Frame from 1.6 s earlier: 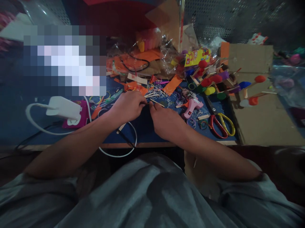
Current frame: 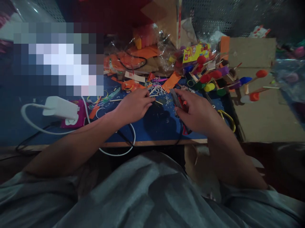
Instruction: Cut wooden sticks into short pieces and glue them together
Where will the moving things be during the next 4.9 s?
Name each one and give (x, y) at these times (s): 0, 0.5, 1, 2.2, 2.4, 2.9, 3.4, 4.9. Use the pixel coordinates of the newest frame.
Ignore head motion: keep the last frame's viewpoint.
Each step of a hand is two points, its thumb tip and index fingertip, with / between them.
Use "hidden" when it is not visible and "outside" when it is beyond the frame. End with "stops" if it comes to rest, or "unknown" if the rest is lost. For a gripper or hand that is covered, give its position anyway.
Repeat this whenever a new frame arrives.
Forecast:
red utility knife: (179, 106) (176, 106) (174, 106) (174, 105) (174, 105) (174, 107) (172, 115) (170, 115)
bunch of short wooden sticks: (159, 103) (154, 107) (152, 106) (154, 100) (154, 101) (150, 106) (155, 109) (154, 107)
left hand: (151, 103)/(154, 101) (150, 105)/(152, 107) (148, 100)/(151, 97) (159, 99)/(156, 93) (158, 98)/(157, 90) (156, 105)/(150, 105) (152, 111)/(150, 112) (151, 109)/(153, 111)
right hand: (177, 107)/(172, 89) (175, 108)/(170, 89) (173, 108)/(167, 90) (172, 108)/(167, 89) (172, 108)/(166, 89) (172, 110)/(167, 91) (170, 117)/(165, 103) (168, 117)/(161, 104)

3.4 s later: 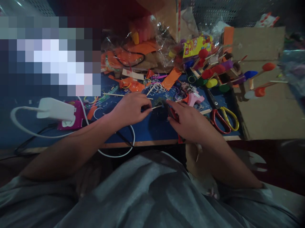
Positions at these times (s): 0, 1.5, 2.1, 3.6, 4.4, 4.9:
red utility knife: (173, 114) (170, 114) (171, 96) hidden hidden hidden
bunch of short wooden sticks: (154, 108) (154, 106) (150, 106) (147, 96) (156, 88) (161, 84)
left hand: (151, 110)/(150, 110) (150, 108)/(153, 109) (137, 99)/(141, 99) (155, 91)/(149, 96) (136, 91)/(138, 93) (139, 99)/(139, 95)
right hand: (170, 116)/(165, 101) (168, 116)/(161, 102) (171, 101)/(164, 86) (144, 110)/(140, 81) (150, 100)/(151, 78) (154, 95)/(157, 73)

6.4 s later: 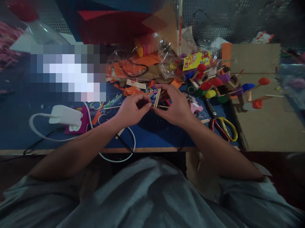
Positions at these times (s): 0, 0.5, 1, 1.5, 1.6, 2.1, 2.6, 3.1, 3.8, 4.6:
bunch of short wooden sticks: (157, 98) (152, 109) (150, 108) (152, 106) (153, 105) (152, 106) (152, 106) stops
left hand: (150, 105)/(150, 105) (149, 93)/(144, 96) (153, 99)/(148, 95) (156, 101)/(149, 96) (158, 108)/(152, 103) (160, 111)/(152, 111) (161, 112)/(150, 113) (159, 110)/(150, 108) stops
right hand: (151, 107)/(154, 88) (149, 122)/(144, 100) (147, 121)/(144, 97) (148, 116)/(147, 95) (149, 116)/(149, 94) (146, 121)/(147, 93) (147, 120)/(148, 95) (148, 121)/(148, 97) stops

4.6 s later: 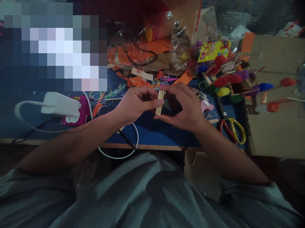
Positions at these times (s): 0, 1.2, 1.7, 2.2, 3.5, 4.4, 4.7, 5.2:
bunch of short wooden sticks: (160, 103) (162, 106) (162, 104) (161, 104) (164, 105) (154, 111) stops
left hand: (169, 108)/(157, 103) (172, 114)/(159, 108) (173, 112)/(160, 111) (174, 110)/(160, 111) (162, 109)/(159, 112) (146, 111)/(152, 105) (145, 109)/(148, 108) (145, 107)/(148, 109)
right hand: (153, 119)/(157, 89) (155, 118)/(159, 95) (156, 115)/(160, 93) (155, 116)/(159, 93) (161, 105)/(162, 106) (158, 110)/(155, 108) (163, 110)/(158, 110) (162, 109)/(157, 111)

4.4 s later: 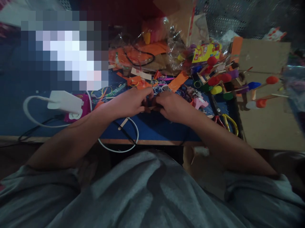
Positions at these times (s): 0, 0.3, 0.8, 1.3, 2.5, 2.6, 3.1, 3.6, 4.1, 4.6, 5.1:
left hand: (145, 108)/(151, 103) (144, 106)/(147, 105) (144, 105)/(147, 107) (143, 106)/(145, 105) (138, 104)/(141, 105) (137, 104)/(140, 105) (139, 105)/(139, 106) stops

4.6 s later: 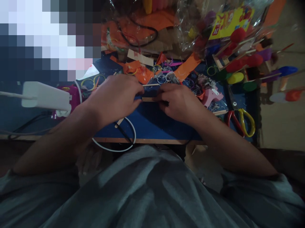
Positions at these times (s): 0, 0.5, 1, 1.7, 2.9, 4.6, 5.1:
red utility knife: hidden (176, 82) (182, 95) (176, 110) (173, 100) (170, 95) (170, 96)
bunch of short wooden sticks: (150, 99) (152, 99) (153, 99) (154, 100) (154, 96) (156, 99) (156, 100)
right hand: (160, 102)/(153, 104) (159, 101)/(153, 104) (181, 87)/(176, 79) (176, 115)/(167, 96) (174, 106)/(164, 86) (168, 101)/(168, 102) (167, 100)/(168, 102)

